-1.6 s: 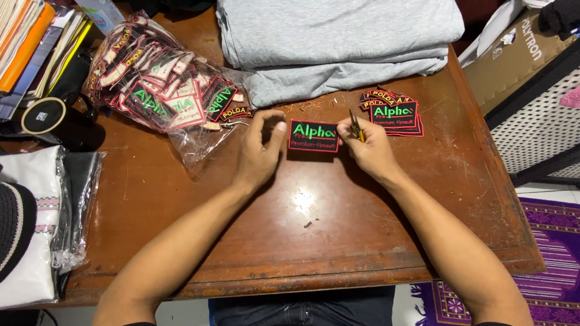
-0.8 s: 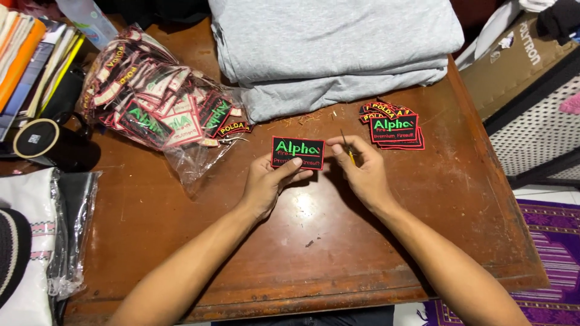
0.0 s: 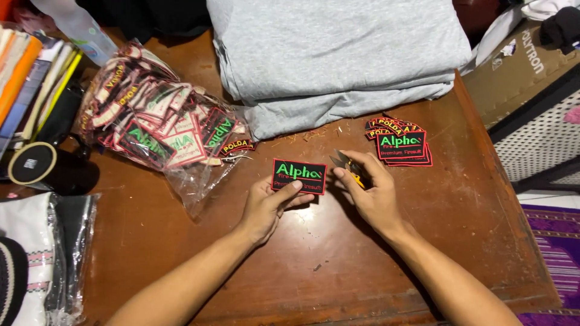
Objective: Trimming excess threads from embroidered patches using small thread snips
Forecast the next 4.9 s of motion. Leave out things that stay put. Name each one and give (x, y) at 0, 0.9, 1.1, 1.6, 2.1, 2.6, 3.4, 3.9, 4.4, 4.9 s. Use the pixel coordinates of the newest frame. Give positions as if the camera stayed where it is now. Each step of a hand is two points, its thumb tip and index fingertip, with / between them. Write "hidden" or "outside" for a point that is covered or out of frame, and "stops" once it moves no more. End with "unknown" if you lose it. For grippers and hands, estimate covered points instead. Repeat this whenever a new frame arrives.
black Alpha embroidered patch with red border: (299, 177) (295, 174) (298, 176) (300, 183) (313, 188) (310, 193) stops
yellow and black thread snips: (351, 169) (349, 173) (351, 172) (353, 184) stops
left hand: (303, 181)/(304, 178) (297, 179)/(300, 174) (301, 181)/(301, 172) (309, 194)/(307, 180) (318, 194)/(325, 173) (321, 196)/(326, 185) (323, 198)/(327, 184) (320, 198)/(326, 185) (321, 201)/(326, 184) (326, 204)/(329, 187)
right hand: (337, 171)/(342, 153) (334, 175)/(338, 157) (338, 172)/(342, 154) (347, 194)/(347, 168) (353, 186)/(347, 173) (349, 190)/(342, 178) stops

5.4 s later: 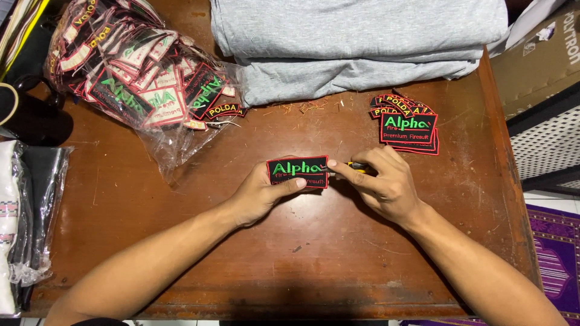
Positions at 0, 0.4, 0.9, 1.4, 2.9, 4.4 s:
black Alpha embroidered patch with red border: (297, 173) (297, 175) (297, 171) (293, 163) stops
yellow and black thread snips: (348, 168) (349, 169) (347, 174) (357, 162) (347, 172) (343, 183)
left hand: (309, 185)/(315, 168) (311, 184)/(319, 166) (311, 179)/(318, 164) (307, 175)/(311, 160) (306, 170)/(310, 157) (305, 171)/(308, 159)
right hand: (346, 176)/(333, 167) (346, 177)/(333, 169) (345, 182)/(333, 175) (351, 170)/(344, 156) (340, 181)/(331, 173) (337, 195)/(325, 187)

